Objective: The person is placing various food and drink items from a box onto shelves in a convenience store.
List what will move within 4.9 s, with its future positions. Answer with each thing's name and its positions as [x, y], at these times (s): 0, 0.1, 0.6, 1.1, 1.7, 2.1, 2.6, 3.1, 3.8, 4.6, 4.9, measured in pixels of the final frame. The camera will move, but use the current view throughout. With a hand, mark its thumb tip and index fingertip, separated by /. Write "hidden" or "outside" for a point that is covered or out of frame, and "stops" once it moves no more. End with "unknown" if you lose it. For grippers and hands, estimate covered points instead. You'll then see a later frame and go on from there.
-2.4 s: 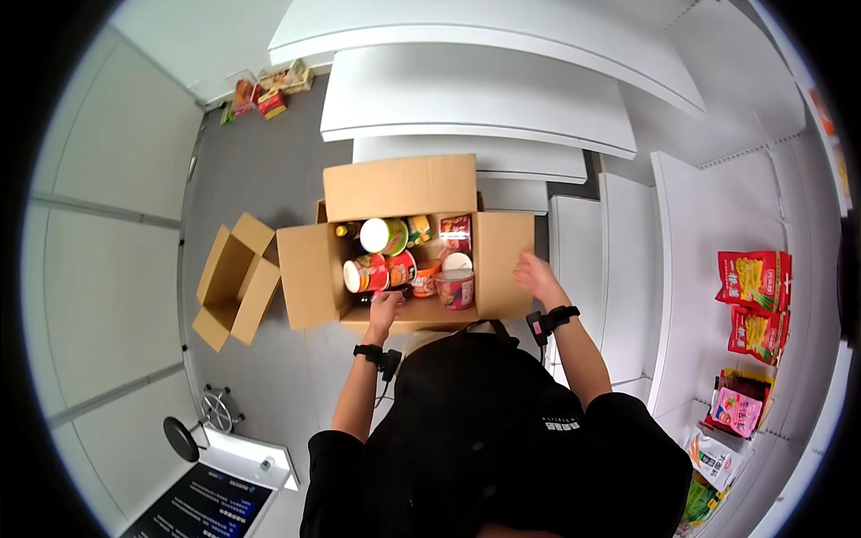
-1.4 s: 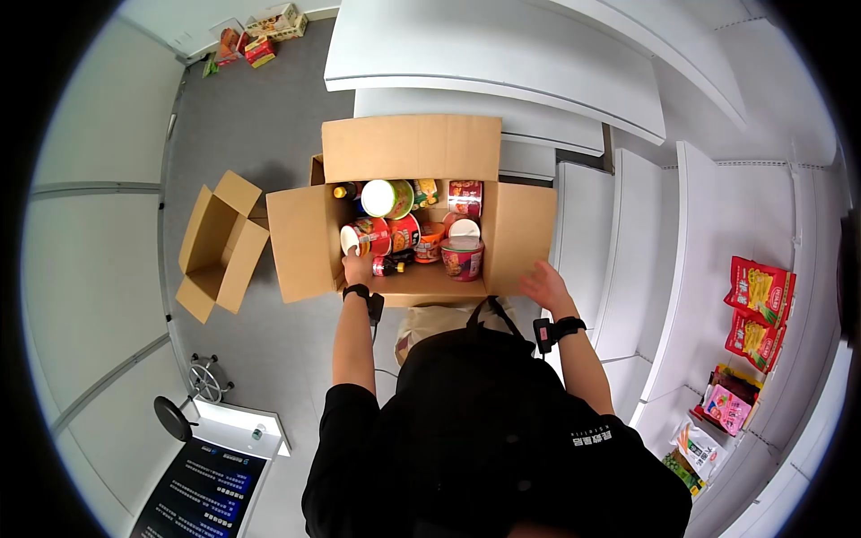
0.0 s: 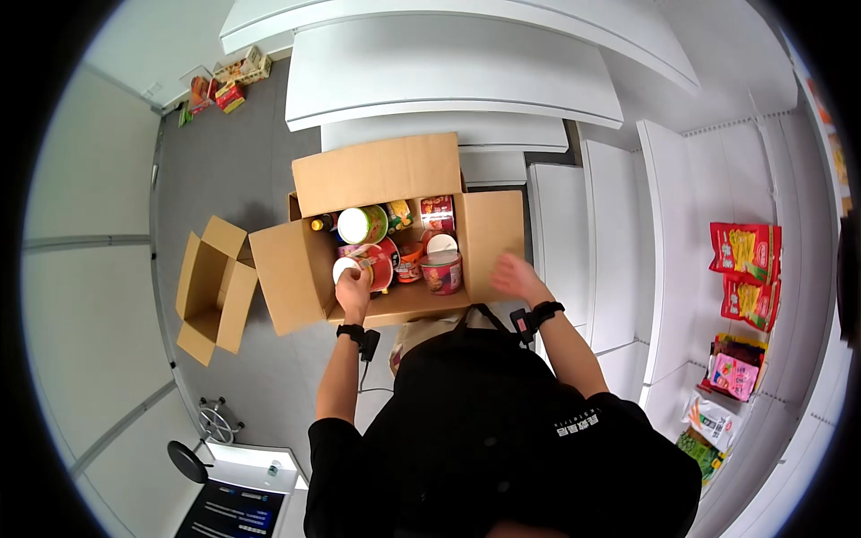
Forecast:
red instant noodle bowl: [366, 268] [373, 263] [416, 253] [447, 258] [427, 235] [440, 226] [525, 199] [681, 242] [820, 323] hidden hidden
left hand: [365, 269]/[359, 274] [368, 268]/[365, 271] [390, 264]/[392, 267] [408, 248]/[429, 243] [416, 260]/[413, 239] [444, 265]/[424, 229] [469, 256]/[460, 240] [464, 242]/[461, 230] [482, 236]/[476, 226] [498, 227]/[492, 223] [501, 227]/[495, 221]
right hand: [504, 253]/[496, 258] [496, 251]/[486, 255] [464, 233]/[446, 239] [493, 230]/[474, 210] [489, 226]/[478, 219] [493, 224]/[484, 209] [592, 213]/[576, 194] [740, 286]/[730, 252] unknown

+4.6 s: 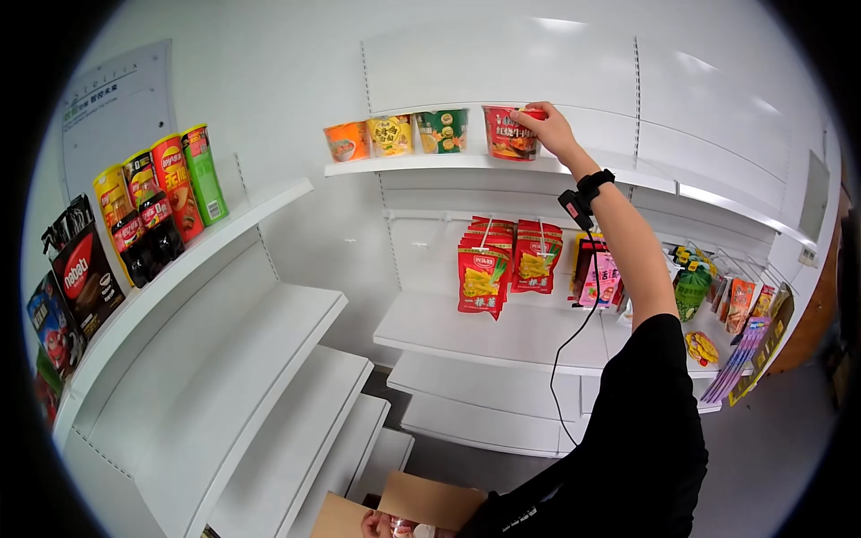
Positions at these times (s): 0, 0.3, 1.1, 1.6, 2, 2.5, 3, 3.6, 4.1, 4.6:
left hand: [383, 518]/[381, 518] [382, 517]/[380, 517] [388, 505]/[386, 506] [389, 522]/[388, 523] outside outside outside outside outside outside
right hand: [514, 115]/[528, 111] [502, 115]/[521, 109] [499, 108]/[519, 104] [506, 157]/[508, 153] [458, 290]/[453, 287] [432, 394]/[426, 395] [423, 499]/[428, 498] [427, 524]/[432, 515] [431, 484]/[436, 485] [437, 472]/[443, 475]

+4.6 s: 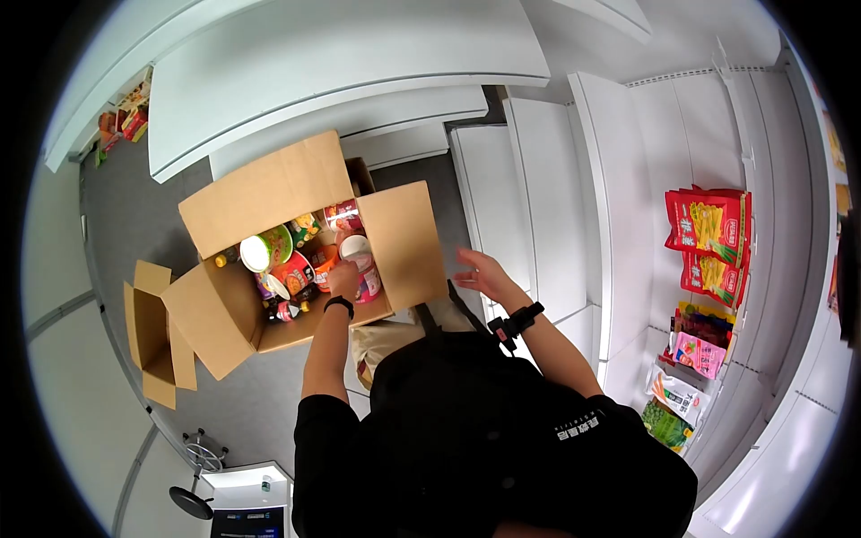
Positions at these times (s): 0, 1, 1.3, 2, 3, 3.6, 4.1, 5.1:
pink instant noodle bowl: [363, 280] [343, 313] [366, 319] [392, 311] [568, 312] [691, 349] [728, 383] [818, 402]
left hand: [351, 273]/[349, 270] [320, 327]/[316, 321] [339, 335]/[337, 332] [351, 342]/[345, 325] [367, 326]/[369, 310] [400, 304]/[403, 289] [421, 290]/[426, 277] [415, 288]/[413, 269]
right hand: [465, 251]/[459, 252] [350, 328]/[352, 277] [364, 332]/[373, 294] [400, 348]/[418, 312] [635, 368]/[623, 319] [727, 411]/[733, 372] [746, 442]/[756, 405] unknown

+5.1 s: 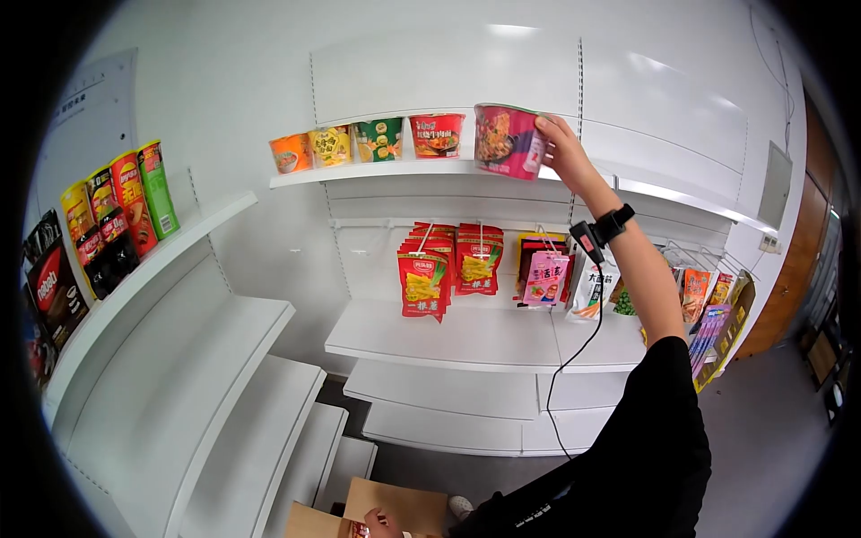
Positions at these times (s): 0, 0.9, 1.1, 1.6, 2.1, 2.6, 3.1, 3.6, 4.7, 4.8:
pink instant noodle bowl: [510, 141] [493, 138] stops
left hand: [390, 514]/[379, 509] [379, 514]/[367, 512] [378, 512]/[366, 509] [380, 516]/[368, 512] [384, 526]/[369, 521] outside outside outside outside outside
right hand: [539, 121]/[535, 120] [487, 120]/[515, 113] [487, 120]/[515, 112] [489, 120]/[520, 112] [514, 150]/[523, 147] [452, 295]/[445, 294] [401, 436]/[398, 438] [416, 498]/[416, 505] [460, 506]/[464, 512] [459, 506]/[463, 512]

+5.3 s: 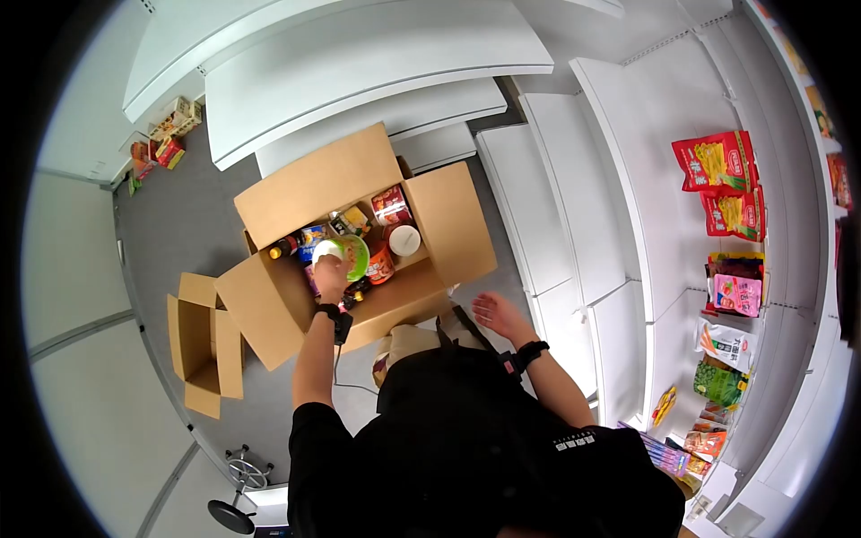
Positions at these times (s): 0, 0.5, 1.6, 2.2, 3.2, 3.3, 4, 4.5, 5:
lime green instant noodle bowl: [343, 258] [389, 252] [502, 238] [640, 241] [803, 295] [810, 300] hidden hidden hidden
left hand: [345, 262]/[338, 262] [369, 267]/[365, 274] [443, 272]/[446, 267] [440, 260]/[440, 263] [484, 222]/[479, 224] [489, 220]/[486, 221] [510, 217]/[506, 220] [529, 229]/[514, 210] [516, 227]/[503, 208]
right hand: [487, 291]/[478, 296] [471, 272]/[462, 274] [528, 258]/[538, 231] [672, 274]/[671, 244] [810, 331]/[812, 316] [816, 336]/[818, 322] unknown

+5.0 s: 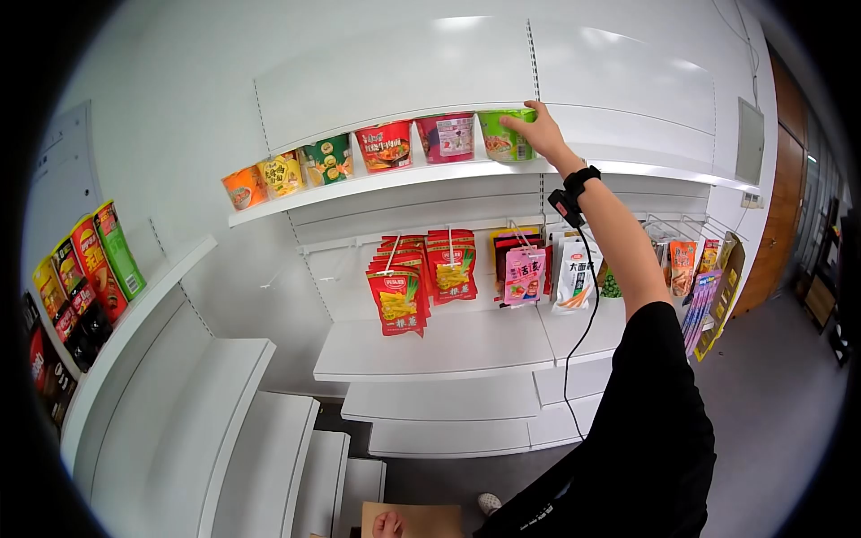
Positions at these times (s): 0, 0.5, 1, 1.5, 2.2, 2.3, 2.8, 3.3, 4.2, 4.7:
left hand: [391, 515]/[385, 510] [393, 515]/[388, 510] [395, 514]/[392, 510] [397, 514]/[395, 511] [397, 530]/[388, 524] [396, 531]/[388, 526] outside outside outside outside
right hand: [504, 122]/[529, 106] [504, 120]/[534, 105] [503, 120]/[533, 105] [503, 121]/[537, 108] [532, 175]/[533, 173] [527, 198]/[527, 197] [474, 336]/[475, 337] [413, 453]/[412, 453] [442, 525]/[445, 528] [455, 536]/outside

